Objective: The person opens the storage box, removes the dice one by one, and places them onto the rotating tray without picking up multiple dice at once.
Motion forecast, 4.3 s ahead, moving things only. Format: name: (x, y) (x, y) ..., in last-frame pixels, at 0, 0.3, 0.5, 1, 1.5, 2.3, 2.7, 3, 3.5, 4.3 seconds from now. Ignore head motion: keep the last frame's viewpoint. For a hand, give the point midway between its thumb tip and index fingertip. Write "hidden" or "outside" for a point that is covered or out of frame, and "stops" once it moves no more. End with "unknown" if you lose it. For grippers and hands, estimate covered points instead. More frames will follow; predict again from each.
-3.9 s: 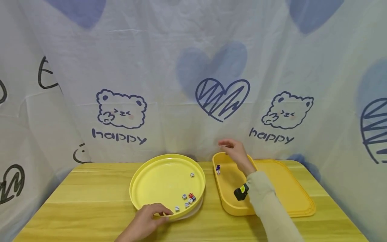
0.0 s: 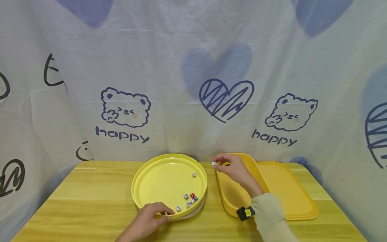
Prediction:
white die: (214, 163) (204, 177) (195, 186) (182, 199) (182, 200) (181, 200) (185, 206) stops
right hand: (211, 162) (200, 174) (192, 183) (180, 196) (180, 197) (180, 196) (181, 190) (181, 189) (181, 190) (180, 178)

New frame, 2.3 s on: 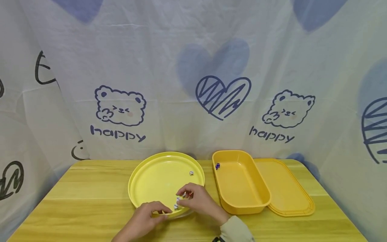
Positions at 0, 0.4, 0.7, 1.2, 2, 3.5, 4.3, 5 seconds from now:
right hand: (177, 195) (178, 189) (178, 188) (179, 188) (177, 177) (216, 165) (214, 166) (218, 162)

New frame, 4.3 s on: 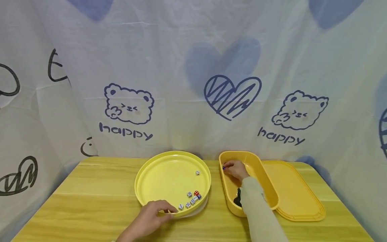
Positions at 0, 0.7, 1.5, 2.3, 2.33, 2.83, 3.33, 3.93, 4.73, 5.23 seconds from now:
blue die: (224, 167) (226, 165) (231, 148) (219, 161) (219, 162) (202, 178) (181, 196) (183, 194) (187, 185) (189, 179)
right hand: (221, 166) (225, 162) (228, 147) (217, 160) (216, 161) (199, 176) (181, 194) (182, 192) (182, 188) (183, 186)

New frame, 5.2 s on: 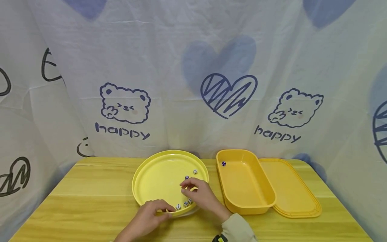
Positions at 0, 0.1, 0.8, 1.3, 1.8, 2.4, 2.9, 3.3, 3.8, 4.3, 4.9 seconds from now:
blue die: (224, 163) (224, 163) (224, 163) (224, 163) (224, 163) (224, 163) (224, 163) (223, 163) (224, 161) (225, 154) (227, 143)
right hand: (181, 184) (180, 184) (197, 160) (217, 137) (224, 149) (224, 159) (221, 162) (220, 162) (220, 161) (224, 150) (223, 144)

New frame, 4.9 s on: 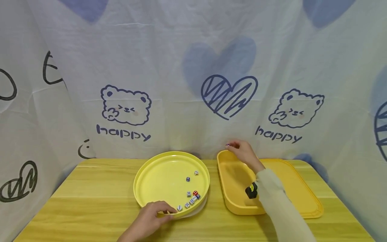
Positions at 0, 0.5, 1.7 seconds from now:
blue die: (228, 145) (224, 153) hidden
right hand: (224, 145) (220, 152) unknown

